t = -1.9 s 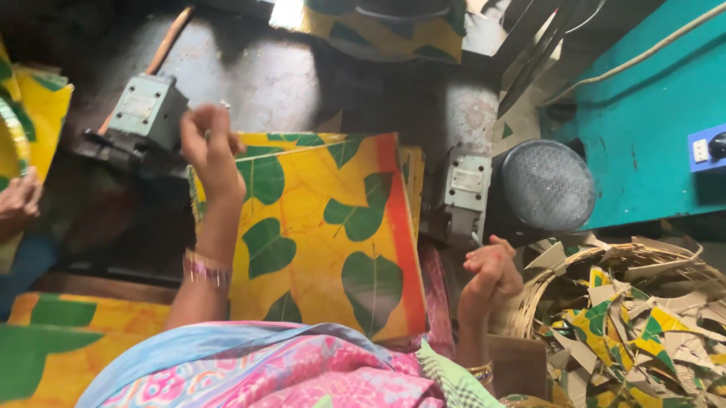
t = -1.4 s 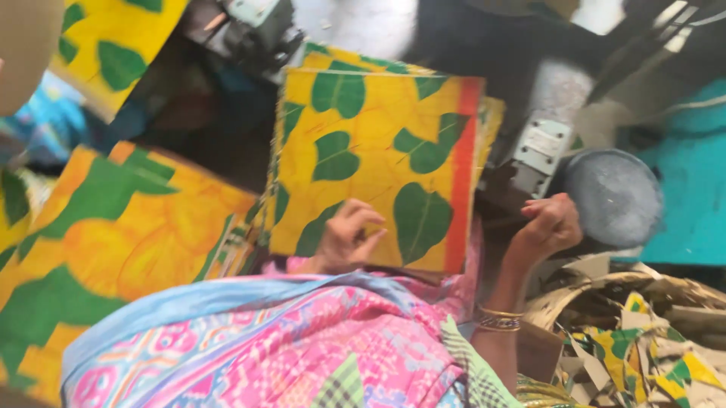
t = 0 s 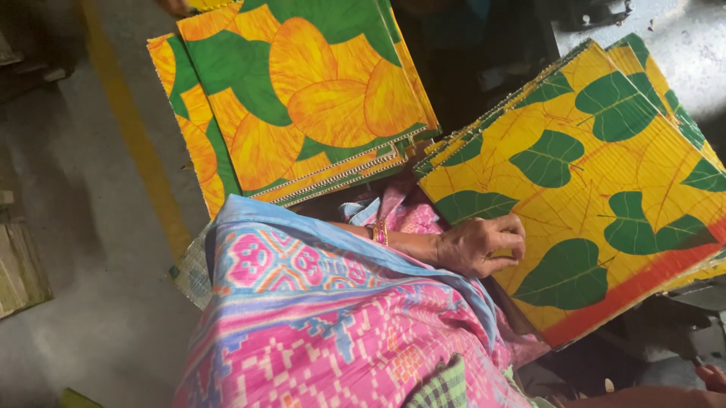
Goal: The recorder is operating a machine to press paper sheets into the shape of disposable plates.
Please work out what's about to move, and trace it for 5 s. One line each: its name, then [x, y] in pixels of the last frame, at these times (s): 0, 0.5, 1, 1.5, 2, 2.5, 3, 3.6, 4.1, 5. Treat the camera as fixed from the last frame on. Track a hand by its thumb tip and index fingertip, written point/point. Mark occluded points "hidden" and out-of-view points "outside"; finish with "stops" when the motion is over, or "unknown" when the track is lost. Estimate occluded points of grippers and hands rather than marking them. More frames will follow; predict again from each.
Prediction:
left hand: [513, 269]/[515, 257] [510, 277]/[517, 262] [511, 276]/[520, 261] [548, 287]/[556, 276] [688, 213]/[697, 194] outside outside outside outside [725, 255]/outside

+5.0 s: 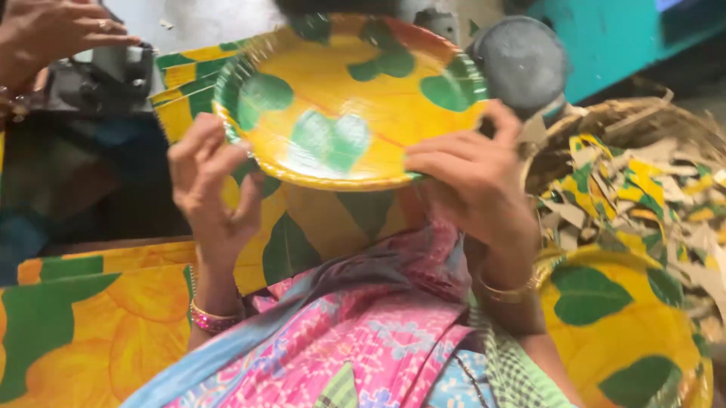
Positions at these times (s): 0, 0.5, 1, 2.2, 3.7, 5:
yellow leaf-print paper plate: [352, 102] [598, 224] [583, 263] [612, 277] stops
leaf-print paper sheet with red stripe: [306, 215] [306, 215] [306, 215] [257, 179] [215, 17] outside
right hand: [418, 178]/[411, 161] [511, 274]/[518, 253] [506, 275]/[517, 252] [383, 201]/[394, 187] [390, 57]/[384, 49] outside

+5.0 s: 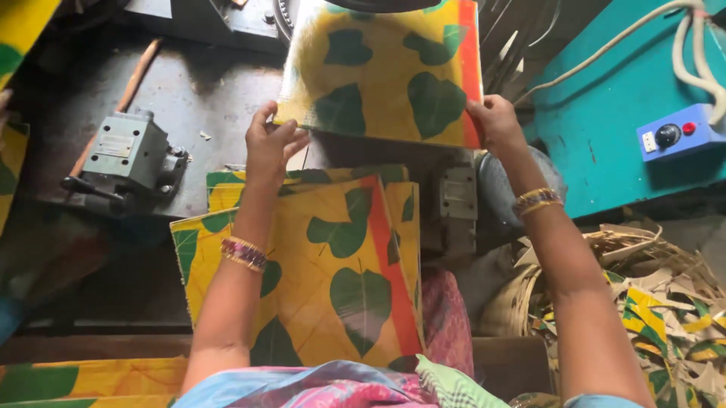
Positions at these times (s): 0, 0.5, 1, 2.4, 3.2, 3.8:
leaf-print paper sheet with red stripe: [383, 70] [354, 43] [347, 46] [343, 38] [359, 47] hidden
left hand: [294, 125]/[281, 108] [261, 63]/[250, 54] [255, 47]/[246, 40] [250, 43]/[242, 37] [243, 109]/[224, 103] [353, 270]/[347, 263]
right hand: [469, 100]/[469, 101] [435, 46]/[441, 36] [427, 41]/[443, 28] [443, 33]/[464, 18] [512, 207]/[509, 180] [508, 208]/[503, 209]

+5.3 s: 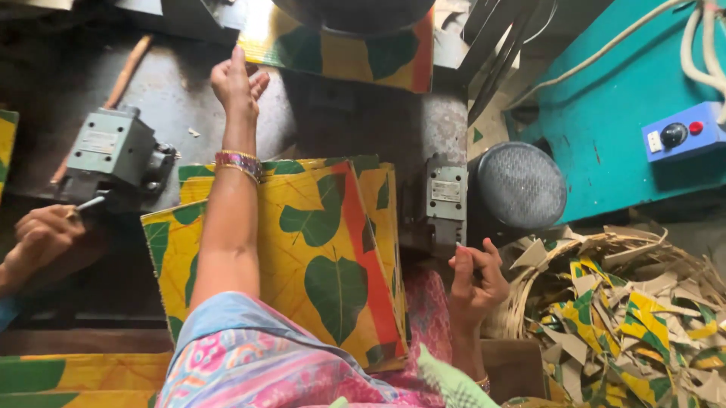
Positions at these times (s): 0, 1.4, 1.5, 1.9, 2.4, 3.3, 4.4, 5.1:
leaf-print paper sheet with red stripe: [338, 50] [337, 53] [337, 53] [337, 55] [343, 75] stops
press valve control lever: [461, 247] [459, 243] [459, 242] [460, 242] [465, 247] [474, 197] [475, 161] [469, 234]
left hand: [238, 48]/[240, 60] [241, 47]/[242, 53] [240, 47]/[241, 54] [236, 44]/[239, 54] [206, 129]/[186, 115] [181, 295]/[161, 290] [256, 68]/[260, 79] [291, 229]/[287, 220]
right hand: [463, 248]/[460, 250] [464, 245]/[460, 249] [464, 244]/[460, 249] [466, 243]/[460, 247] [472, 245]/[469, 247] [469, 194]/[475, 191] [461, 147]/[472, 153] [471, 227]/[461, 226]

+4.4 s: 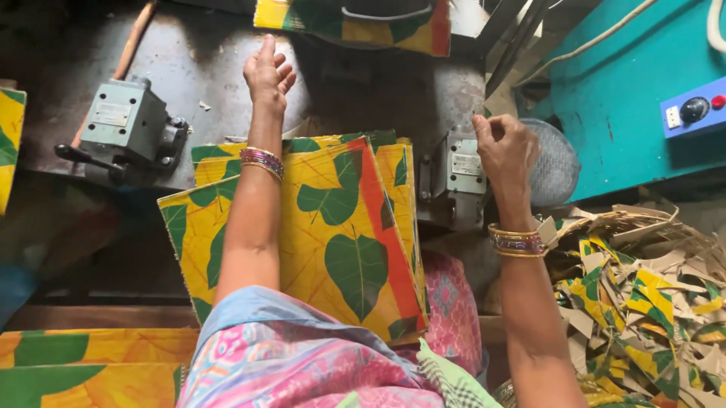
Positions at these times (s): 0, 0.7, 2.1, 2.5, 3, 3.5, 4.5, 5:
press valve control lever: [490, 131] [479, 193] [479, 143] [506, 160] stops
left hand: [269, 37]/[271, 49] [311, 193]/[306, 184] [393, 347]/[389, 337] [387, 341]/[383, 330] [388, 343]/[384, 329] [387, 336]/[382, 322] [284, 313]/[261, 302] [311, 286]/[277, 270]
right hand: [477, 116]/[487, 124] [487, 193]/[477, 193] [482, 143]/[475, 144] [526, 179]/[546, 169] [432, 246]/[435, 240] [418, 246]/[429, 239] [444, 243]/[443, 242] [475, 225]/[471, 226]

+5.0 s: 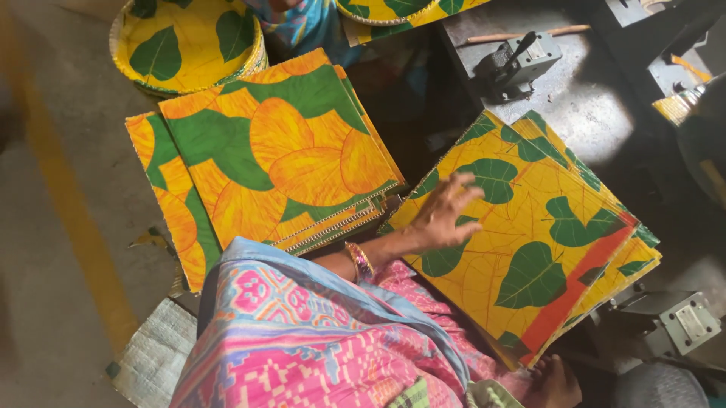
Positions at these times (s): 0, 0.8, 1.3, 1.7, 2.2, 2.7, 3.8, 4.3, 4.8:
stack of leaf-print paper sheets: [513, 238] [525, 247] [507, 276] [493, 280] [536, 296] stops
press valve control lever: [671, 362] [671, 362] [671, 362] [671, 362] [671, 362] [701, 364] [697, 387] [657, 407] outside
left hand: [479, 231]/[481, 197] [476, 201]/[474, 195] [462, 214]/[447, 186] [471, 206]/[457, 166] [522, 207]/[525, 164] [646, 167]/[632, 172] [647, 159]/[622, 158] [640, 160]/[632, 155] [619, 198]/[612, 192]
right hand: [557, 357]/[549, 354] [568, 339]/[570, 326] [544, 362]/[553, 348] outside outside outside [725, 374]/[715, 374] outside outside

